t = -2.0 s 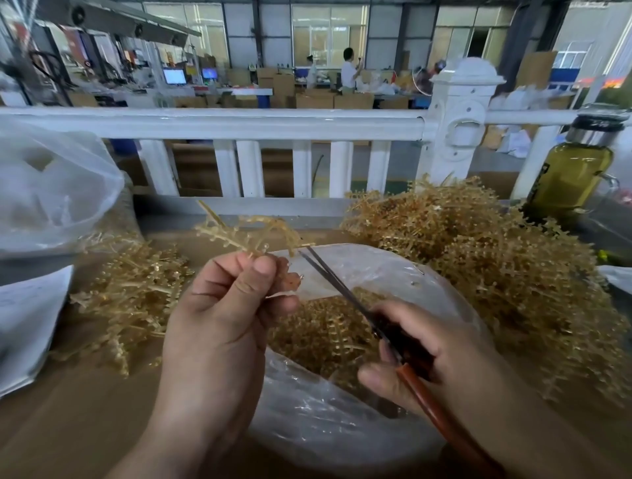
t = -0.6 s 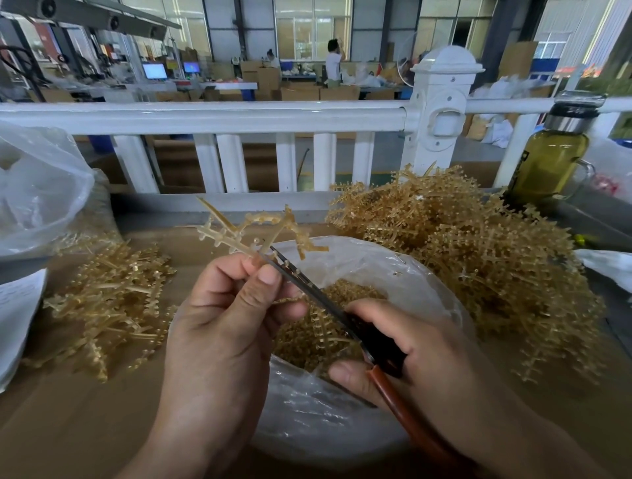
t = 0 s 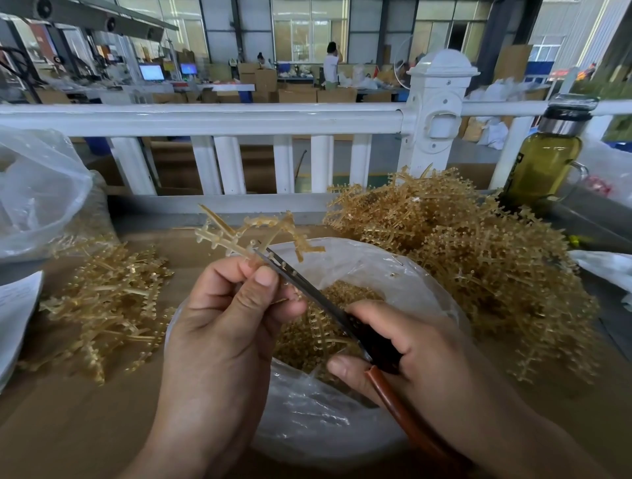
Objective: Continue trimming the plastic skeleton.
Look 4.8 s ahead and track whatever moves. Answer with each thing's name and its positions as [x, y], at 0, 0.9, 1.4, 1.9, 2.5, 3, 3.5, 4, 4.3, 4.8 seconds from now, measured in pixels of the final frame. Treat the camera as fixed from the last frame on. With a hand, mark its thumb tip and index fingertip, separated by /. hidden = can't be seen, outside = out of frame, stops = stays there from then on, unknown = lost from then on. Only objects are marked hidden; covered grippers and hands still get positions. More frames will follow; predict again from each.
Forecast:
left hand: [271, 279]/[270, 280] [272, 278]/[271, 281] [283, 274]/[271, 280] [271, 276]/[271, 282] [271, 278]/[272, 279] [264, 276]/[261, 278] [267, 279]/[262, 287] [266, 276]/[259, 285] [267, 276]/[261, 286] [276, 272]/[265, 283]
right hand: [336, 368]/[347, 332] [337, 360]/[345, 332] [340, 360]/[349, 336] [343, 360]/[350, 336] [342, 363]/[347, 334] [340, 365]/[346, 325] [341, 361]/[347, 329] [343, 356]/[356, 340] stops

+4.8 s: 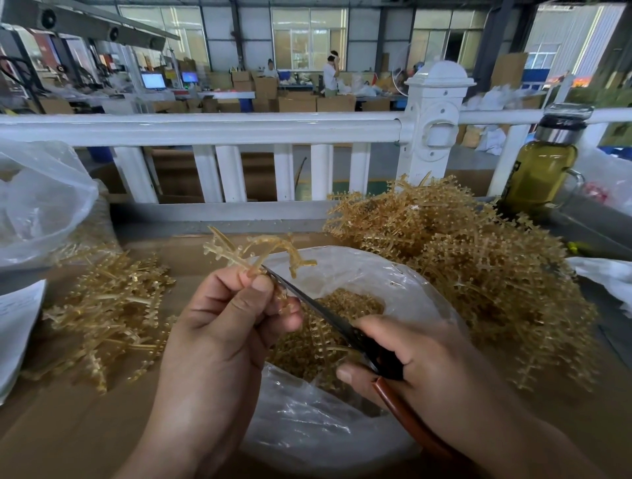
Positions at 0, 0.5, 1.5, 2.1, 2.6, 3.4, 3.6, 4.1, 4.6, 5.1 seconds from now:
golden plastic sprig: [256, 263] [269, 273] [290, 279] [309, 301] [313, 310] [312, 307] [313, 307] [295, 308] [290, 312] [301, 313]
left hand: [277, 282]/[267, 293] [270, 284]/[280, 295] [307, 302]/[296, 299] [309, 302]/[310, 299] [299, 301]/[307, 295] [298, 300]/[306, 298] [299, 300]/[303, 305] [278, 296]/[284, 297] [282, 296]/[280, 295] [287, 297]/[282, 300]
right hand: [345, 370]/[355, 352] [341, 368]/[350, 342] [337, 374]/[343, 335] [339, 366]/[345, 338] [339, 359]/[353, 344] [346, 355]/[361, 349] [347, 356]/[364, 351] [338, 365]/[351, 347] [333, 377]/[337, 336] [341, 364]/[342, 342]

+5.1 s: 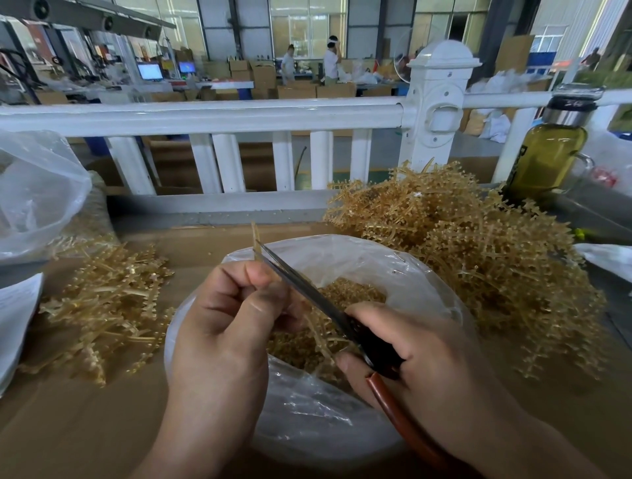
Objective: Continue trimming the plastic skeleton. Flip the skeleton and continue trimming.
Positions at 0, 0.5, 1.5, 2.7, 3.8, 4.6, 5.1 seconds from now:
red-handled scissors: [364, 341] [366, 339] [371, 335] [372, 337] [421, 282] [429, 280] [422, 282]
golden plastic sprig: [299, 304] [308, 310] [309, 311] [307, 309] [103, 263] hidden hidden
golden plastic sprig: hidden hidden hidden hidden hidden [339, 326] [313, 266]
left hand: [284, 288]/[279, 291] [269, 277]/[283, 287] [280, 283]/[286, 288] [269, 279]/[283, 289] [120, 249]/[99, 251] [327, 352]/[335, 334] [308, 289]/[314, 279]
right hand: [341, 357]/[342, 334] [344, 355]/[344, 338] [351, 351]/[349, 329] [348, 352]/[353, 340] [389, 272]/[380, 258] [391, 280]/[397, 261] [387, 289]/[389, 265]

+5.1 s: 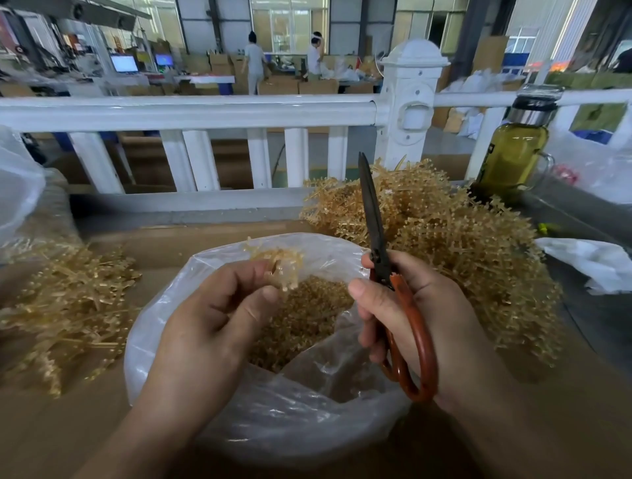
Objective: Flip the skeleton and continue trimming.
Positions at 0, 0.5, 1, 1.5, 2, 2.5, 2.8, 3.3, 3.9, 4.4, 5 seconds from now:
red-handled scissors: [385, 278] [370, 291] [375, 273] [396, 265] [402, 262] [402, 263] [377, 278] [375, 277] [364, 290] [345, 316] [332, 332]
golden plastic sprig: [278, 265] [253, 257] [290, 274] [313, 286] [325, 298] [326, 328] [329, 354] [312, 384] [234, 291] [229, 287] [220, 277]
left hand: [272, 289]/[278, 278] [257, 285]/[255, 288] [289, 320]/[293, 296] [313, 324]/[306, 292] [307, 326]/[299, 291] [272, 303]/[284, 266] [320, 352]/[332, 334] [338, 385]/[335, 355] [234, 283]/[234, 274] [236, 293]/[219, 285] [214, 274]/[217, 280]
right hand: [350, 287]/[354, 262] [333, 298]/[342, 261] [337, 297]/[347, 251] [353, 288]/[367, 242] [361, 284]/[372, 243] [362, 293]/[361, 239] [345, 313]/[339, 260] [336, 307]/[343, 257] [332, 309]/[335, 266] [308, 346]/[308, 288] [293, 393]/[304, 302]

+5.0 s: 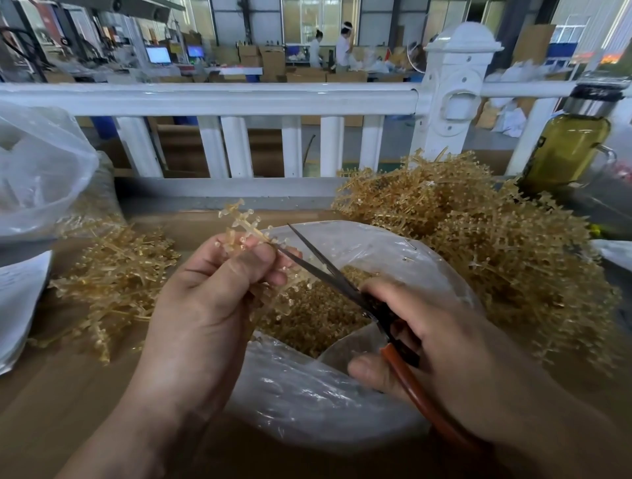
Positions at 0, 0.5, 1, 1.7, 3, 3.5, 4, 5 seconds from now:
golden plastic sprig: [272, 257] [277, 256] [276, 256] [277, 261] [278, 255] [276, 256] [275, 258] [283, 266]
left hand: [265, 254]/[269, 259] [275, 256]/[282, 262] [275, 258]/[285, 265] [279, 254]/[279, 270] [279, 260]/[280, 266] [279, 260]/[279, 263] [278, 261]/[282, 262] [288, 258]/[282, 265]
right hand: [345, 376]/[351, 288] [349, 369]/[355, 295] [352, 366]/[356, 301] [353, 355]/[358, 314] [351, 349]/[365, 325] [351, 346]/[366, 327] [348, 345]/[365, 327] [354, 351]/[362, 318]

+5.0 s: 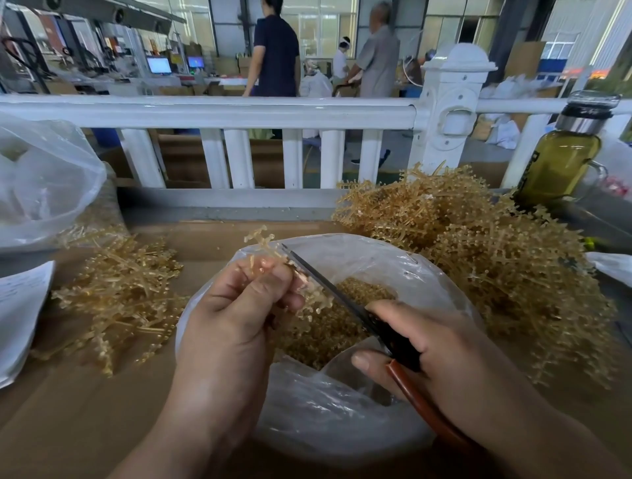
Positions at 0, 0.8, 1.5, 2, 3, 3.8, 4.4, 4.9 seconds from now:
golden plastic sprig: [291, 277] [320, 295] [323, 298] [322, 298] [315, 315] [316, 318] [314, 319] [310, 318]
left hand: [296, 270]/[290, 276] [309, 284]/[310, 286] [315, 285]/[314, 291] [320, 282]/[312, 290] [290, 266]/[292, 286] [289, 274]/[292, 289] [292, 273]/[291, 285] [287, 266]/[291, 278]
right hand: [361, 361]/[367, 328] [359, 360]/[360, 320] [356, 352]/[361, 332] [357, 350]/[367, 336] [351, 358]/[355, 332] [349, 356]/[358, 335] [346, 353]/[362, 342] [348, 356]/[353, 333]

